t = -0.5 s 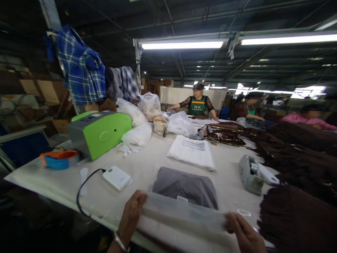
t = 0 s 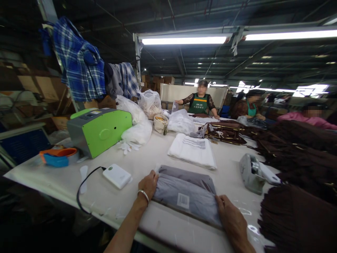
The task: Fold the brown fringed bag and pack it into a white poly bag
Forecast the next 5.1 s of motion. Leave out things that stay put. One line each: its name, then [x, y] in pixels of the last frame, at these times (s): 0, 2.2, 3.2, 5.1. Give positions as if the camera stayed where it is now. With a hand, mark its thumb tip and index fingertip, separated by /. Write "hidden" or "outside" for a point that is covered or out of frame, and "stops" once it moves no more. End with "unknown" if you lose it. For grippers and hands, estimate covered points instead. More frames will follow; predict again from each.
brown fringed bag in translucent poly bag: [185, 195] [185, 187] [186, 191] [184, 182]
right hand: [218, 197]/[217, 203] [214, 191]/[214, 197] [179, 218]/[177, 196] unknown

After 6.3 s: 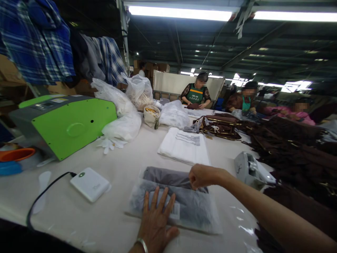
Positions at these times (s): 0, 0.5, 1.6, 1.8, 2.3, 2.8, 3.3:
left hand: [173, 225]/[175, 195] [193, 215]/[191, 206] [199, 222]/[200, 229] [204, 231]/[206, 237] [203, 239]/[204, 224] [188, 231]/[192, 221] [188, 224]/[189, 203]
right hand: [196, 188]/[196, 189] [214, 238]/[193, 200] [211, 213]/[192, 209] [205, 204]/[197, 203] [213, 211]/[214, 213] [228, 242]/[228, 242] [191, 183]/[191, 184]

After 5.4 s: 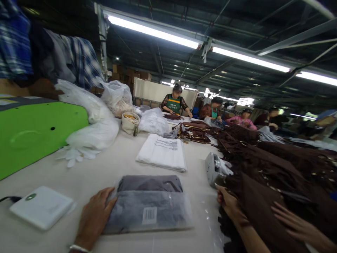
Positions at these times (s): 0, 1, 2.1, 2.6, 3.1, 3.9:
brown fringed bag in translucent poly bag: [148, 204] [150, 203] [149, 202] [151, 203] [152, 203] [151, 195]
left hand: [114, 195]/[115, 188] [116, 199]/[117, 191] [118, 188]/[115, 192] [117, 181]/[115, 190] [120, 175]/[115, 193] [99, 199]/[106, 197]
right hand: [215, 180]/[219, 189] [128, 193]/[128, 181] [166, 177]/[167, 168] [181, 207]/[181, 192] unknown

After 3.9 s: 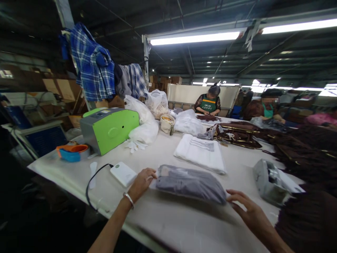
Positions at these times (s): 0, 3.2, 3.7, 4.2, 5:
brown fringed bag in translucent poly bag: [190, 184] [169, 175] [156, 147] [160, 148] [163, 145]
left hand: [152, 176]/[156, 176] [149, 181]/[157, 166] [146, 182]/[146, 176] [152, 143]/[154, 139] [144, 135]/[148, 135]

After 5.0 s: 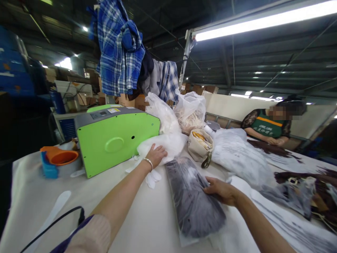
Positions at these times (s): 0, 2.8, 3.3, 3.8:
brown fringed bag in translucent poly bag: [192, 197] [190, 182] [190, 182] hidden

